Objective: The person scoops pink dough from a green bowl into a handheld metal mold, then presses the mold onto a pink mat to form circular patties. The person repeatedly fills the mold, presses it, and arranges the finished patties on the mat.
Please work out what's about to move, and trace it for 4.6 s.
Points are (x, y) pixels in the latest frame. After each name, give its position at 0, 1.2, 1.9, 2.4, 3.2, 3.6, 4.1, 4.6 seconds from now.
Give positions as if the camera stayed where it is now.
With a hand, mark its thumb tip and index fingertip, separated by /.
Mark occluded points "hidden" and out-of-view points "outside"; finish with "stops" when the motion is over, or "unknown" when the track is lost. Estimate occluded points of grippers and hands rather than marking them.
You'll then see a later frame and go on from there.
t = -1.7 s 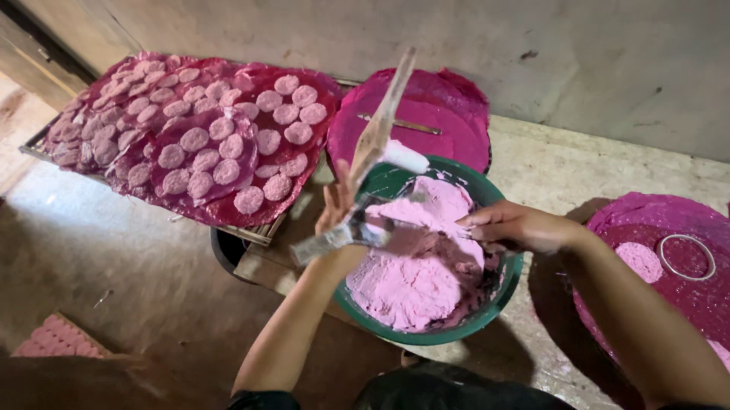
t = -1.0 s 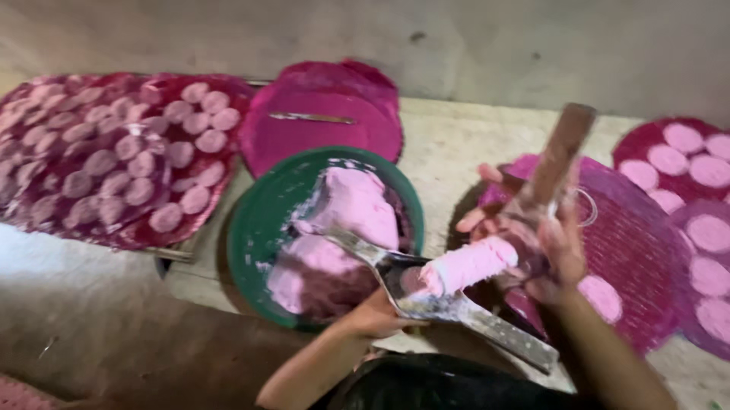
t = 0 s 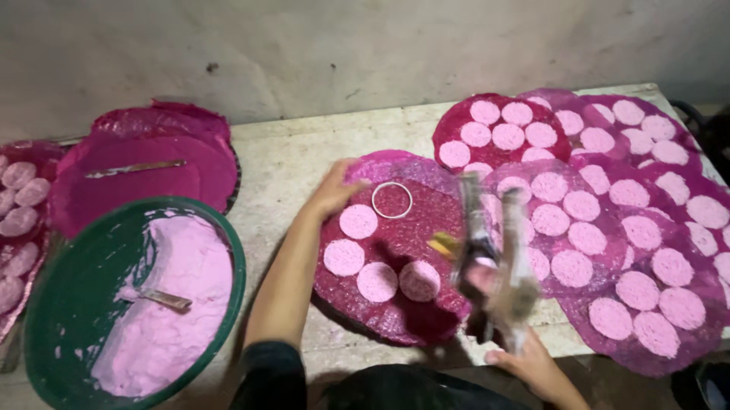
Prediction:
metal dough press mold: (493, 271) (475, 250) (456, 251) (367, 284) (351, 244) (346, 230) (357, 233) (351, 232)
stack of round pink mats with patties: (399, 245) (387, 255) (373, 246) stops
left hand: (372, 194)/(375, 174) (327, 326)/(320, 303) (330, 297)/(321, 268) (263, 215)/(323, 191) (274, 210)/(286, 214) (266, 194)/(282, 195) (280, 197)/(295, 197) (274, 183)/(297, 183)
right hand: (486, 355)/(494, 305) (449, 321)/(447, 284) (449, 312)/(436, 286) (416, 284)/(400, 326) (376, 244)/(411, 282) (373, 241)/(388, 245) (383, 240)/(405, 266) (388, 246)/(392, 243)

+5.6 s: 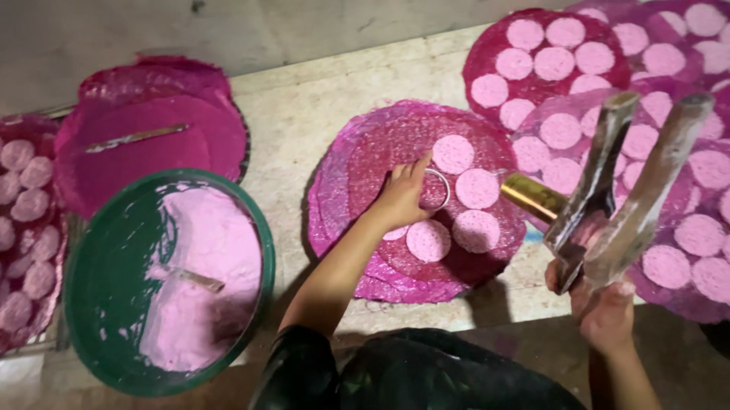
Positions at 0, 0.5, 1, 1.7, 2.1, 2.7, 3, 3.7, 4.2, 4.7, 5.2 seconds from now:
metal dough press mold: (605, 222) (497, 205) (428, 177) (430, 168) (487, 118) (423, 377) outside outside (38, 341) (21, 348) (3, 341)
metal dough spatula: (196, 278) (196, 278) (196, 278) (196, 278) (196, 278) (196, 278) (196, 278) (142, 276) (120, 282) (92, 290) (54, 300)
left hand: (432, 216)/(426, 151) (432, 166)/(437, 134) (348, 129)/(359, 143) (360, 122)/(367, 136) (427, 122)/(431, 104) (403, 388)/(421, 372) (248, 400)/(274, 370) (38, 360)/(13, 351) (63, 333)/(27, 326) (47, 335)/(10, 332) (33, 337)/outside
right hand: (628, 292)/(579, 250) (544, 229)/(527, 259) (459, 182)/(478, 202) (464, 175)/(475, 185) (526, 138)/(540, 133) (463, 403)/(466, 343) outside/(340, 389) (170, 282)/(163, 258) (173, 238)/(184, 236) (148, 295)/(154, 296) (62, 298)/(63, 292)

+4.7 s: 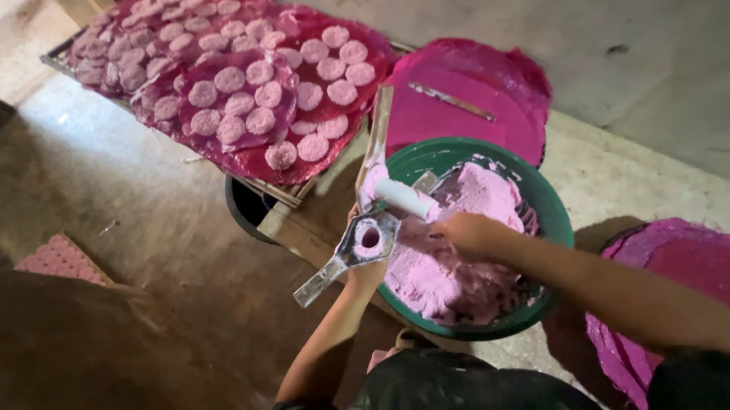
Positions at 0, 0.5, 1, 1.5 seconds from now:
metal dough press mold: (370, 216) (400, 210) (413, 207) (430, 230)
metal dough spatula: (480, 222) (503, 222) (482, 229) (589, 244)
left hand: (394, 221)/(373, 198) (417, 223)/(401, 179) (427, 221)/(425, 202) (442, 248)/(442, 224)
right hand: (447, 241)/(438, 242) (532, 230)/(508, 219) (542, 253)/(510, 230) (503, 263)/(482, 245)

